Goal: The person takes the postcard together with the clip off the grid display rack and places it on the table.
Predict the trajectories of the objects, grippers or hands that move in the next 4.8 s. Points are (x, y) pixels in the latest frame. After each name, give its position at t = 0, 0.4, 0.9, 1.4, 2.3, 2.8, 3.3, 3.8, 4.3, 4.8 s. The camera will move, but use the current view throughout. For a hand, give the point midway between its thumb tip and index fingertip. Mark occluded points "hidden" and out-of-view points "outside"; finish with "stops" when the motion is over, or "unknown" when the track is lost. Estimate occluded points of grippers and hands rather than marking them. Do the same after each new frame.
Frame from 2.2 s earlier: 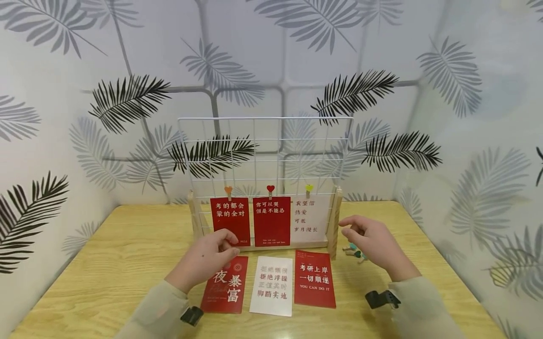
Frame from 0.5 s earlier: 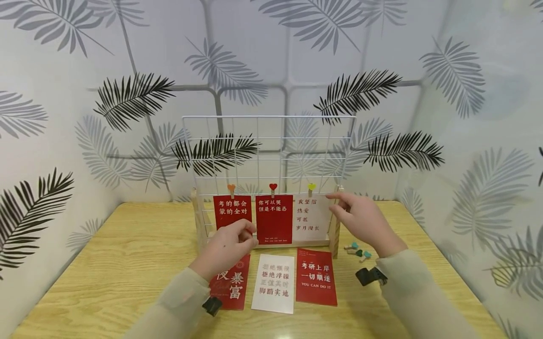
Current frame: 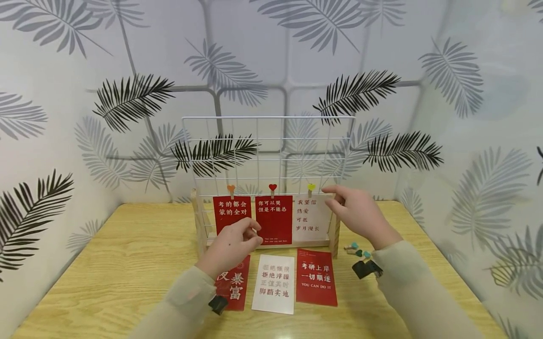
left hand: (264, 230) (266, 229) (275, 226) (283, 225) (293, 221) (296, 220) (297, 215) stops
right hand: (321, 194) (317, 192) (315, 187) (311, 185) stops

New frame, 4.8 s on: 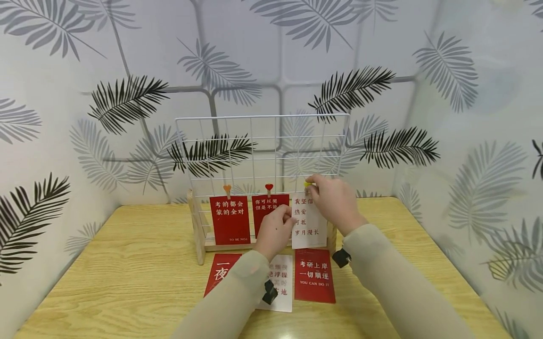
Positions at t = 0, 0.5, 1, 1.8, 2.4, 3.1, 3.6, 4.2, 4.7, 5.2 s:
white postcard with red text 我坚信热爱可抵岁月漫长: (310, 220) (311, 221) (310, 221) (308, 221) (307, 223) (308, 224) (305, 226) (298, 230) (292, 231) (284, 234)
yellow heart clip: (307, 186) (307, 189) (307, 190) (307, 190) (310, 189) (315, 187) (318, 189) (326, 192) (330, 195) (337, 202)
left hand: (296, 213) (296, 213) (296, 214) (295, 214) (293, 215) (294, 216) (292, 218) (285, 221) (278, 224) (272, 227)
right hand: (305, 183) (307, 185) (307, 186) (308, 185) (310, 184) (315, 183) (318, 185) (325, 189) (328, 193) (333, 201)

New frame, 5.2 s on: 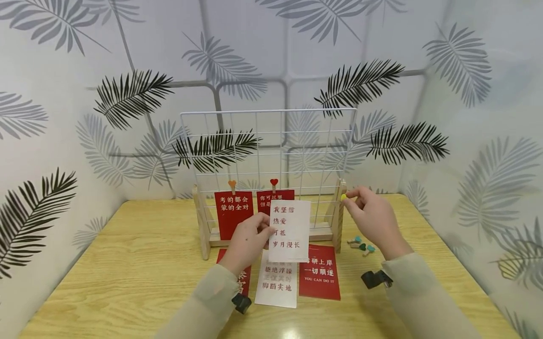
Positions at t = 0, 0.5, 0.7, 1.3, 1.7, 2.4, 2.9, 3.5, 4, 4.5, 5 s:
white postcard with red text 我坚信热爱可抵岁月漫长: (289, 231) (280, 231) (276, 233) (259, 241) (252, 242) (233, 247) (207, 247) (187, 254) (182, 260) (183, 267) (179, 277)
yellow heart clip: (343, 199) (350, 202) (353, 205) (368, 215) (372, 218) (372, 228) (374, 234) (377, 239) (376, 245) (375, 249) (375, 252)
left hand: (277, 223) (268, 223) (264, 225) (248, 231) (242, 233) (224, 236) (202, 237) (183, 244) (180, 249) (180, 255) (176, 264)
right hand: (339, 197) (346, 200) (350, 203) (363, 211) (366, 215) (367, 222) (369, 229) (371, 232) (371, 239) (370, 243) (370, 245)

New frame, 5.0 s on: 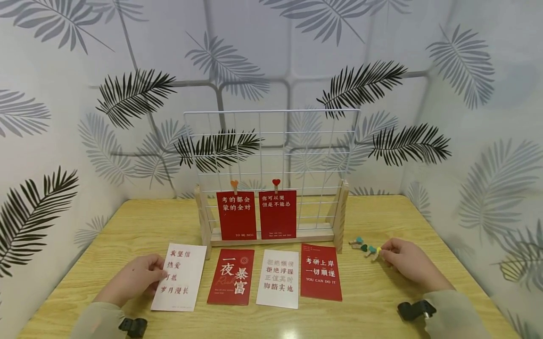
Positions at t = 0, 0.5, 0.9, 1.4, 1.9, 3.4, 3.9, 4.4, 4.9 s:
white postcard with red text 我坚信热爱可抵岁月漫长: (180, 277) (182, 281) (181, 284) (181, 288) (180, 291) (175, 289) stops
left hand: (177, 264) (179, 269) (179, 269) (179, 269) (179, 268) (198, 248) (208, 244) (223, 236) (236, 231)
right hand: (372, 246) (373, 246) (372, 247) (372, 248) (372, 245) (364, 232) (355, 229) (338, 225) (322, 214)

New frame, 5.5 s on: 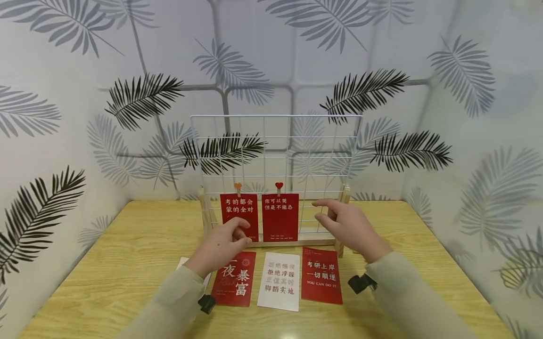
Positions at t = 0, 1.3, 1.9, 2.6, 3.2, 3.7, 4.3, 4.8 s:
left hand: (254, 229) (266, 215) stops
right hand: (311, 207) (282, 187) stops

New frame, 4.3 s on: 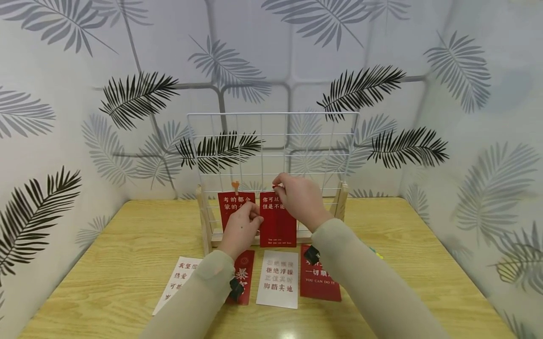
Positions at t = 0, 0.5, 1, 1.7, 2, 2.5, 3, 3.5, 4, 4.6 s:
red postcard with white text 你可以哭但是不能怂: (278, 219) (277, 220) (277, 220) (277, 221) (275, 221) (274, 223) (272, 226) (273, 228) (265, 230) (255, 232)
red heart clip: (277, 186) (278, 186) (279, 188) (279, 191) (279, 192) (279, 190) (282, 190) (289, 187) (297, 188) (302, 192)
left hand: (265, 211) (265, 211) (264, 211) (264, 213) (263, 213) (262, 214) (260, 216) (260, 219) (253, 220) (242, 222)
right hand: (276, 185) (276, 186) (277, 187) (277, 187) (277, 187) (278, 187) (280, 186) (287, 186) (295, 186) (300, 190)

